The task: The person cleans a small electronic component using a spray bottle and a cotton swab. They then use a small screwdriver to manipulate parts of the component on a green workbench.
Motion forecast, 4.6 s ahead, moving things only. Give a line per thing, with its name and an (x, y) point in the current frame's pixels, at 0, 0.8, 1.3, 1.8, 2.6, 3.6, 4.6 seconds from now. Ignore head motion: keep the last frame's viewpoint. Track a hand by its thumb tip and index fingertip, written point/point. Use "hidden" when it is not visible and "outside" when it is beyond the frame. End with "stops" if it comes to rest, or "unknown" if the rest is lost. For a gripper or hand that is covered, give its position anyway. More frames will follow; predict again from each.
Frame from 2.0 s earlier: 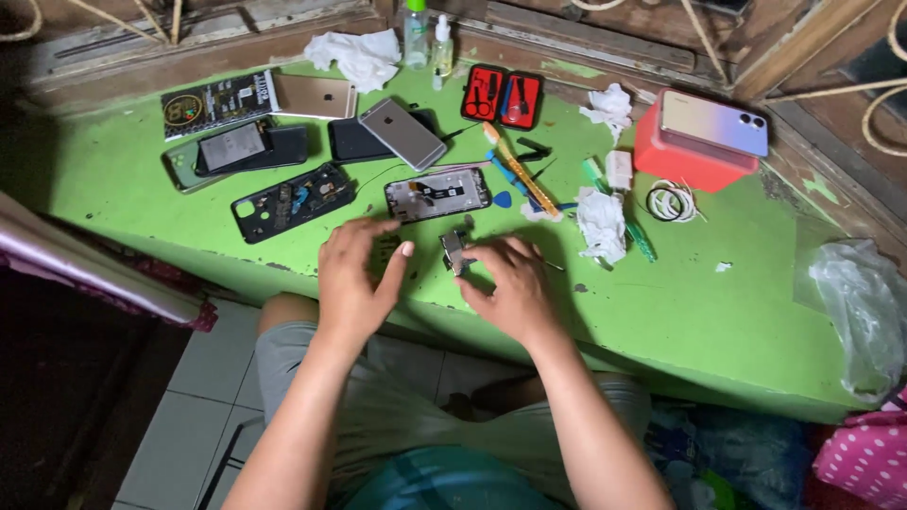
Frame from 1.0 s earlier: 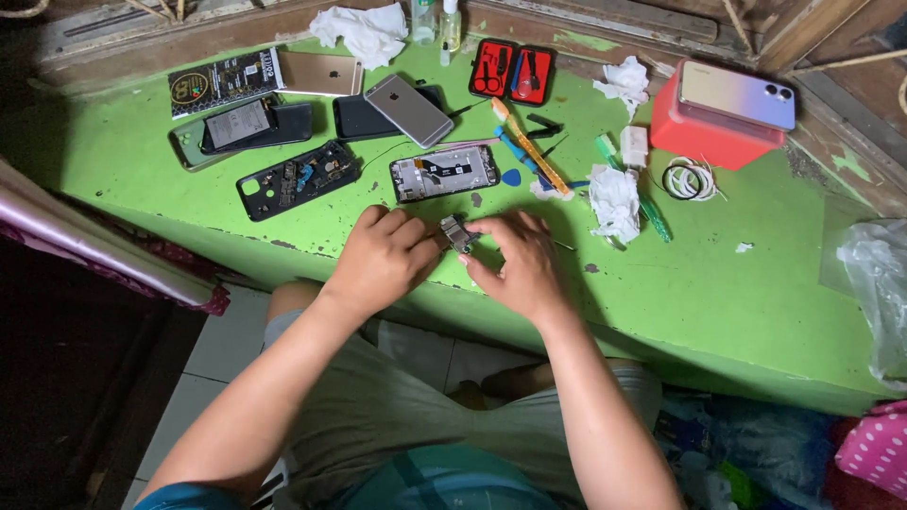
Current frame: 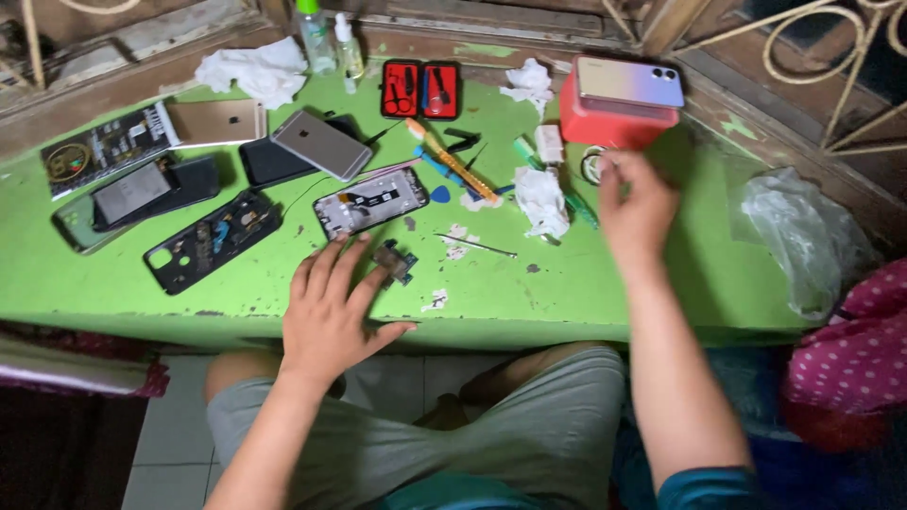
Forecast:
black ring: (595, 166) (596, 168) (600, 160) (517, 224) (368, 287) (368, 280) hidden
left hand: (420, 321)/(387, 265) (405, 323)/(370, 238) (398, 325)/(366, 240) (499, 250)/(490, 230) (387, 290)/(378, 303) (373, 284)/(362, 272) (365, 272)/(361, 276)
right hand: (607, 167)/(601, 160) (597, 194)/(600, 180) (600, 184)/(604, 173) (518, 225)/(512, 218) (415, 274)/(408, 253) (390, 268)/(378, 270) (473, 242)/(479, 240)

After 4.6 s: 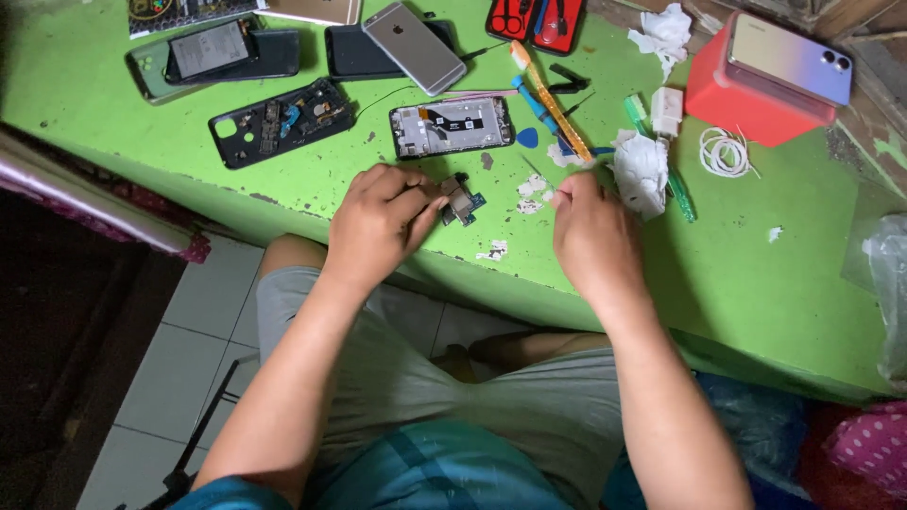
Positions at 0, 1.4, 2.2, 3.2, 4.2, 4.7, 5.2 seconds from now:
thin metal screwdriver tool: (550, 188) (517, 217) (498, 251) stops
left hand: (441, 198)/(434, 201) (437, 221)/(432, 222) (444, 219)/(441, 218) (453, 221)/(452, 218) stops
right hand: (559, 197)/(566, 197) (492, 259)/(517, 238) (488, 247)/(488, 243) (491, 242)/(492, 248) stops

